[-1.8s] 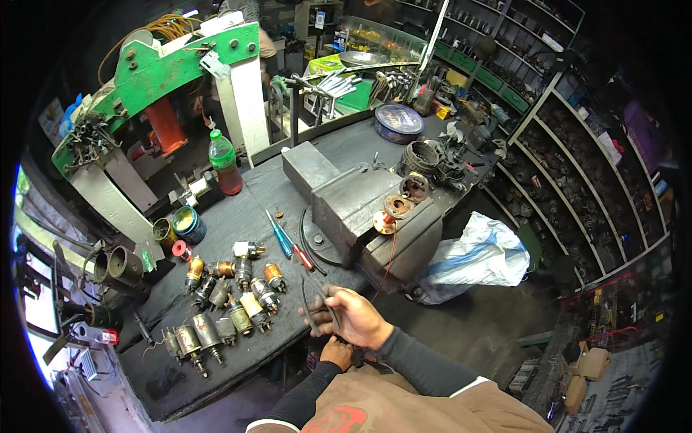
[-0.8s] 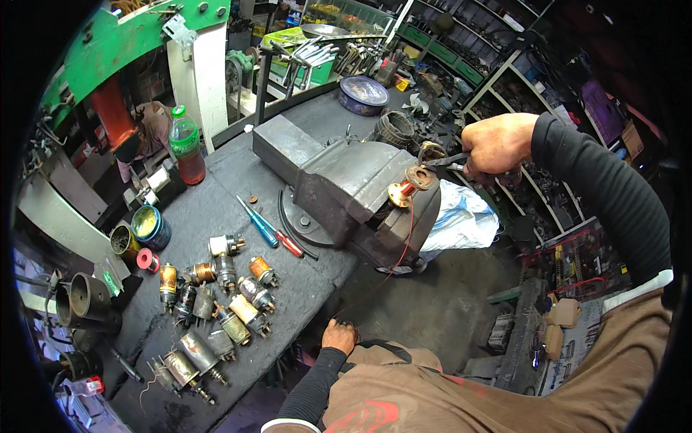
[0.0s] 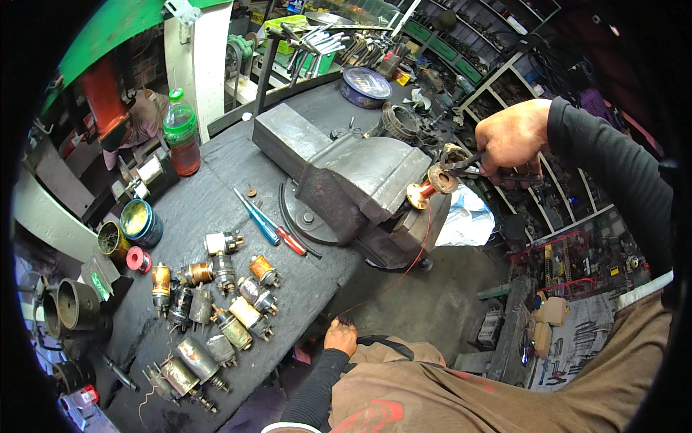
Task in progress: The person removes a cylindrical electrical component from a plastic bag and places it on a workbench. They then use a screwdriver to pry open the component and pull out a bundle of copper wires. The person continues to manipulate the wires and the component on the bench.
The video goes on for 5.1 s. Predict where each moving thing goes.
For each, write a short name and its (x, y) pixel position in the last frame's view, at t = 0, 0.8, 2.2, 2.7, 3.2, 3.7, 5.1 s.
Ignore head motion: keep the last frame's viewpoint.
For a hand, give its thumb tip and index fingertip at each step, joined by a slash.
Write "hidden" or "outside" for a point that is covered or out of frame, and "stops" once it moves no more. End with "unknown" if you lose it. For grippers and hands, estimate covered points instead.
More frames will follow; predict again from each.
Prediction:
metal pliers: (467, 165) (474, 170) (469, 177) (478, 176) (309, 268) (300, 263) (300, 263)
round solenoid end cap: (453, 158) (456, 161) (444, 153) (410, 161) (410, 161) (409, 160) (306, 226)
bundle of copper wire: (345, 320) (345, 323) (349, 324) (347, 323) (337, 328) (341, 326) (419, 364)
left hand: (352, 332)/(349, 332) (352, 336)/(349, 337) (353, 337)/(351, 337) (350, 335)/(348, 336) (345, 336)/(341, 334) (344, 337)/(341, 338) (423, 374)/(421, 377)
right hand: (490, 174)/(503, 183) (484, 188)/(508, 194) (477, 201)/(498, 193) (476, 194)/(484, 184) (309, 284)/(318, 269) (406, 173)/(414, 148) (415, 362)/(414, 345)

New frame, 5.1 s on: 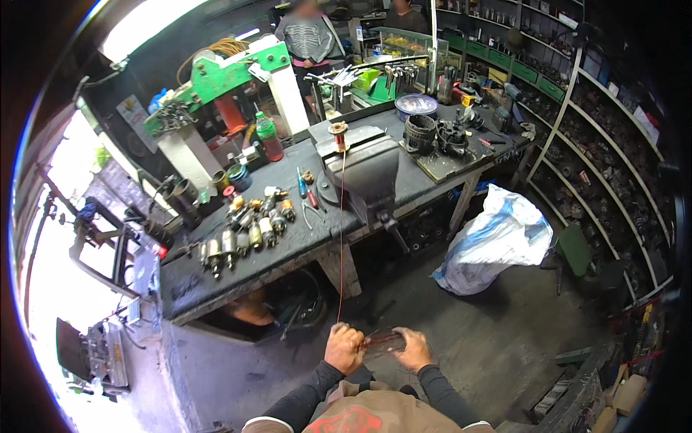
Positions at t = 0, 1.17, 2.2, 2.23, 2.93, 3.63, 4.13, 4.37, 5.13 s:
bundle of copper wire: (382, 343) (322, 396) (482, 336) (482, 328) (327, 346) (383, 388) (400, 407) (400, 370) (372, 354)
left hand: (367, 343)/(361, 343) outside (413, 272)/(410, 265) (405, 280)/(403, 275) outside (322, 428)/(315, 424) (400, 384)/(393, 368) (391, 393)/(385, 387) (346, 388)/(337, 379)
right hand: (390, 350)/(396, 330) (329, 295)/(312, 277) (529, 395)/(527, 404) (537, 384)/(536, 391) (349, 232)/(327, 215) (477, 350)/(477, 340) (422, 412)/(442, 348) (378, 367)/(387, 342) (413, 335)/(411, 333)

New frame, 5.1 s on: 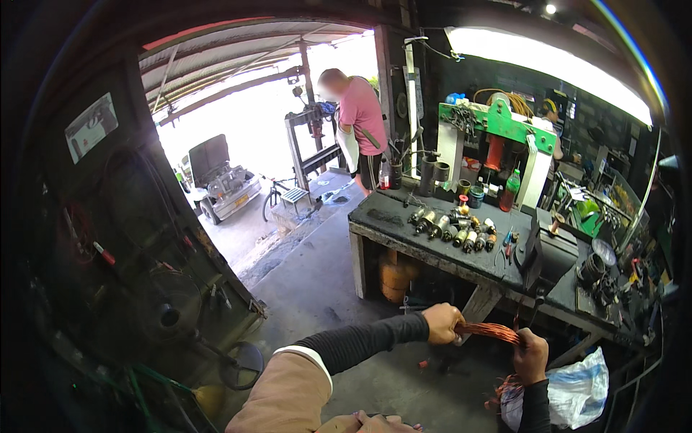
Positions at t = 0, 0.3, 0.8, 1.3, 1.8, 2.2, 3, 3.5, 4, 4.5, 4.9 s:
bundle of copper wire: (492, 331) (490, 328) (486, 319) (504, 319) (520, 321) (509, 319) (480, 341) (519, 362) (524, 368) (498, 351) (506, 335)
left hand: (458, 337)/(456, 330) (505, 307)/(491, 306) (500, 279)/(495, 279) (540, 280)/(523, 292) (545, 282)/(537, 287) (530, 280)/(522, 289) (497, 284)/(488, 290) (500, 338)/(494, 341) (486, 397)/(475, 397) (480, 346)/(478, 340) (515, 338)/(517, 322)
right hand: (517, 343)/(519, 339) (511, 325)/(509, 326) (475, 326)/(502, 303) (505, 313)/(523, 303) (517, 317)/(524, 316) (492, 342)/(504, 307) (464, 370)/(468, 364) (487, 370)/(489, 365) (484, 380)/(487, 375) (502, 359)/(507, 357) (523, 315)/(520, 316)

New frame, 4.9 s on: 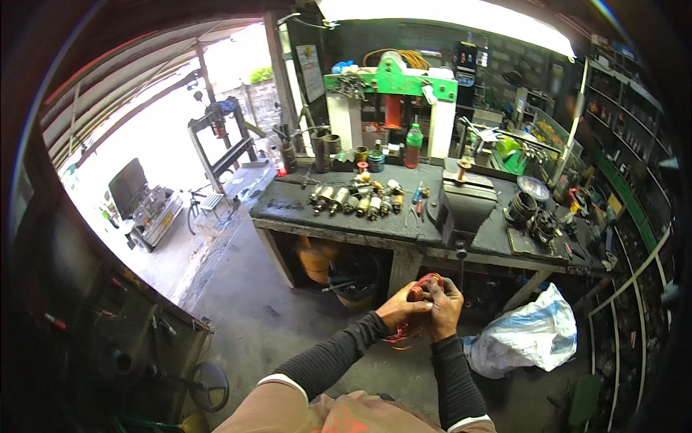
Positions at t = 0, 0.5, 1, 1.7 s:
bundle of copper wire: (418, 303) (409, 313) (412, 320) (403, 286)
left hand: (428, 305)/(431, 285) (420, 336)/(426, 313) (423, 341)/(424, 326) (414, 273)/(410, 271)
right hand: (431, 278)/(429, 279) (410, 287)/(417, 279) (404, 291)/(403, 280) (429, 342)/(428, 328)

